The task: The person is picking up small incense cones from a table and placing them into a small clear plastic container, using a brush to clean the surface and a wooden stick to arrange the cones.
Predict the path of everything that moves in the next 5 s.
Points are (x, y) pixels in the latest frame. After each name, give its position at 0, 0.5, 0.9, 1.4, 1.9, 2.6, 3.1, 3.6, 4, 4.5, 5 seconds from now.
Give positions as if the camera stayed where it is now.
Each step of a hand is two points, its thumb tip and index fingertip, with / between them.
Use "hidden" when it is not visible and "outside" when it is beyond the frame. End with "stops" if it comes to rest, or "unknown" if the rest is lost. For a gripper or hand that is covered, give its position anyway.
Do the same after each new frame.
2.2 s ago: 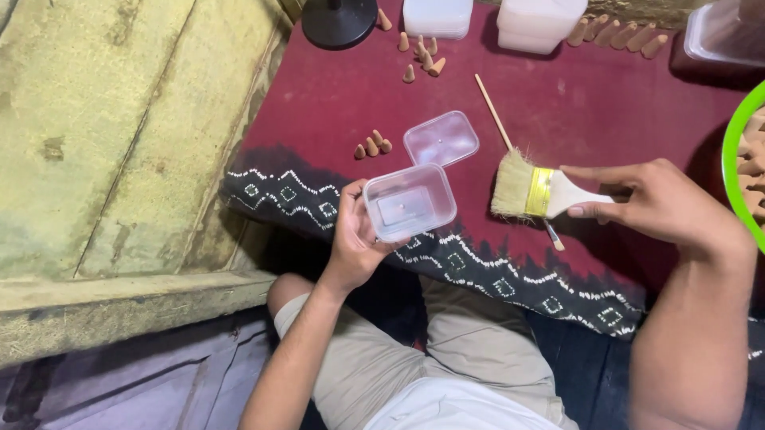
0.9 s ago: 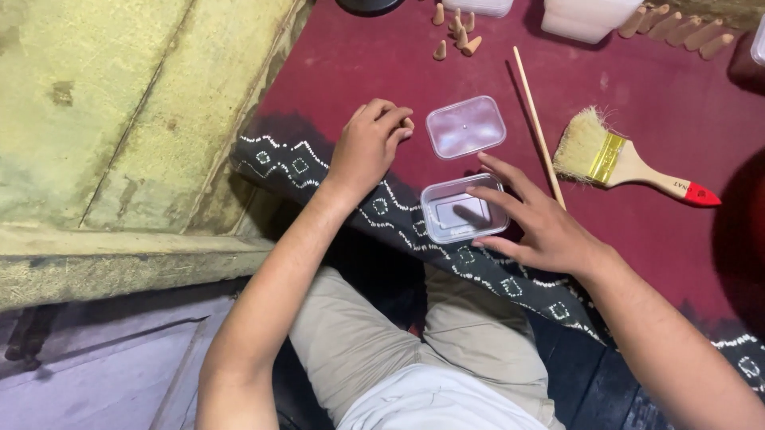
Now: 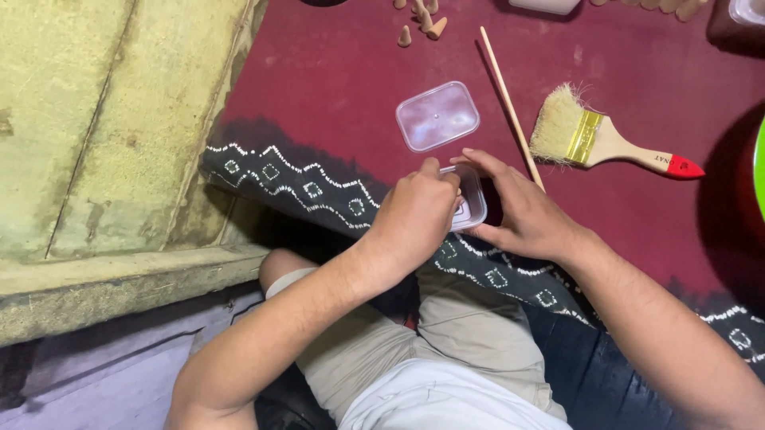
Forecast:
clear plastic container: (454, 199) (450, 200) (447, 201) (447, 202) (444, 201) (442, 202) stops
bunch of brown incense cones: (455, 195) (458, 192) (451, 195) (451, 193) (448, 191) (447, 189) (445, 189) stops
left hand: (455, 200)/(447, 193) (456, 201)/(447, 191) (444, 196)/(439, 190) (446, 198)/(434, 191) (442, 191)/(431, 191) (429, 202)/(432, 190) (416, 207)/(431, 188) (417, 229)/(428, 227) (419, 219)/(424, 209) (399, 208)/(408, 194) (411, 201)/(421, 193)
right hand: (465, 229)/(466, 150) (461, 230)/(461, 151) (464, 230)/(461, 152) (464, 231)/(458, 155) stops

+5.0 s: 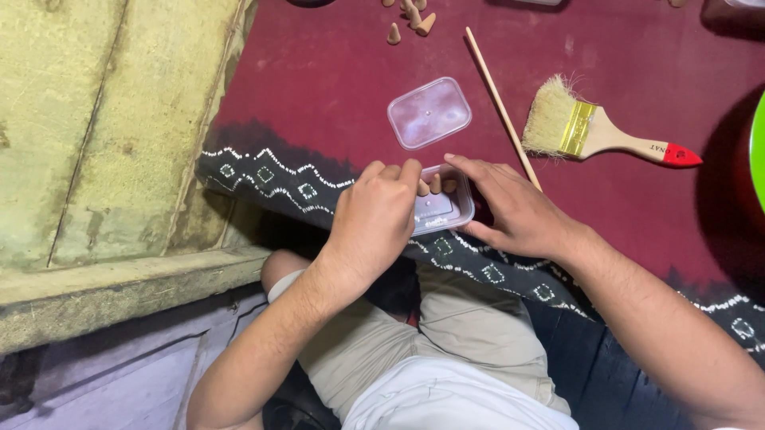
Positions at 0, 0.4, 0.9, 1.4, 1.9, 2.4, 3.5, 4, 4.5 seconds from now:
bunch of brown incense cones: (406, 23) (406, 23) (410, 14) (413, 8) (406, 11) (406, 15) (452, 197) stops
left hand: (404, 198)/(413, 190) (406, 156)/(406, 144) (432, 26)/(423, 12) (413, 8)/(409, 1) (407, 8)/outside (403, 7)/(413, 12) (439, 206)/(448, 202) (435, 206)/(453, 200) (449, 202)/(452, 184)

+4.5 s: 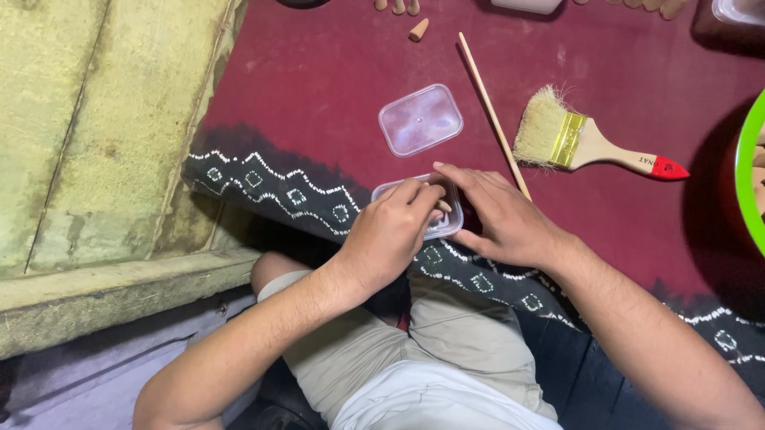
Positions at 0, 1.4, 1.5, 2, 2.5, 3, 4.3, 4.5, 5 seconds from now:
brown incense cone: (418, 30) (418, 30) (418, 30) (418, 30) (418, 30) (418, 30) (363, 11) (367, 7) hidden
left hand: (439, 211)/(441, 192) (416, 211)/(428, 198) (417, 211)/(426, 201) (422, 206)/(428, 197) (425, 204)/(426, 200) (409, 101)/(410, 95) (358, 12)/(365, 7) (362, 8)/(373, 4) (376, 4)/(378, 10)

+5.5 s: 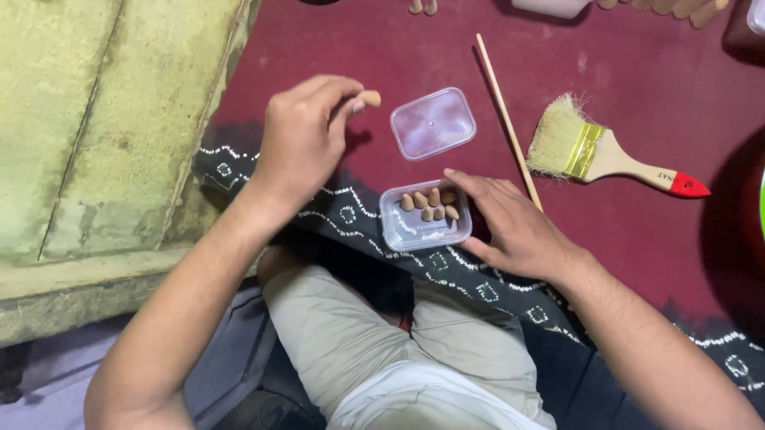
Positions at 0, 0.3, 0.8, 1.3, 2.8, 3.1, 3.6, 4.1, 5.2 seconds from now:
brown incense cone: (369, 98) (413, 204) (414, 216) stops
brown incense cone: (430, 7) (430, 7) (430, 7) (430, 7) (430, 7) (430, 7) (430, 7) (430, 7) (454, 19)
left hand: (360, 102)/(364, 91) (388, 210)/(401, 201) (400, 220)/(406, 210) (404, 222)/(408, 208) outside outside/(411, 7) (407, 14)/outside (421, 11)/(430, 12) (434, 29)/(445, 16)

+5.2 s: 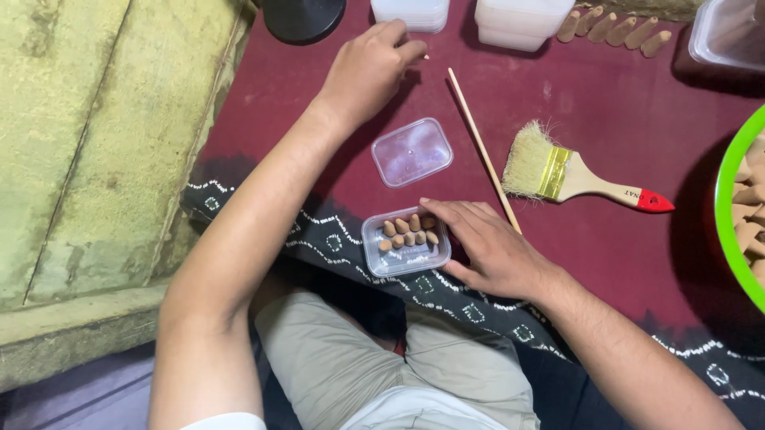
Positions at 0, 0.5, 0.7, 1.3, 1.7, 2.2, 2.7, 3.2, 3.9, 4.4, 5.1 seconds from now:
brown incense cone: hidden (397, 226) (400, 260) (420, 282) (402, 276) hidden hidden hidden hidden hidden hidden
brown incense cone: (423, 56) (414, 197) (418, 236) (426, 248) (432, 255) hidden hidden hidden hidden hidden hidden
left hand: (405, 65)/(415, 54) (412, 201)/(421, 191) (415, 237)/(423, 230) (440, 262)/(446, 254) (426, 255)/(427, 243) (414, 254)/(419, 249) (419, 254)/(422, 254) (410, 256)/(415, 259) (426, 261)/(433, 248) (424, 258)/(424, 251) (408, 258)/(410, 253)
right hand: (434, 263)/(424, 203) (444, 265)/(423, 198) (432, 289)/(423, 205) (447, 259)/(441, 266) (448, 250)/(448, 256) (443, 249)/(439, 250) (451, 252)/(440, 243) (449, 255)/(440, 245) (441, 261)/(440, 251) (442, 259)/(439, 251) (446, 254)/(441, 247)

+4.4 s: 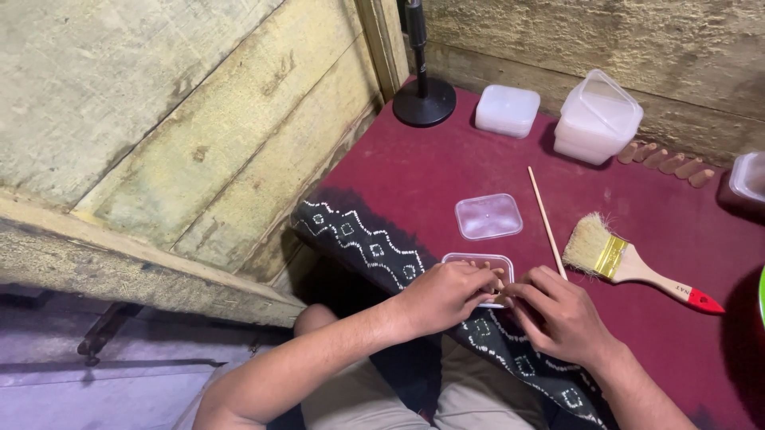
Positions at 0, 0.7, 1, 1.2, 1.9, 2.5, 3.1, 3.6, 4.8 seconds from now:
clear plastic container: (479, 278) (479, 278) (479, 281) (478, 282) (444, 220) (496, 105) (516, 97) (519, 90) (519, 90)
clear plastic lid: (489, 216) (489, 216) (489, 216) (489, 216) (489, 216) (489, 216) (489, 216) (489, 216) (524, 80)
left hand: (492, 297)/(494, 291) (484, 287)/(485, 284) (482, 331)/(484, 266) (473, 316)/(481, 265) (448, 246)/(441, 203) (498, 131)/(492, 90) (509, 117)/(520, 75) (513, 156)/(500, 108) (513, 103)/(537, 73)
right hand: (510, 300)/(508, 291) (514, 295)/(511, 288) (526, 287)/(521, 275) (528, 283)/(525, 269) (516, 276)/(519, 255) (512, 278)/(511, 261) stops

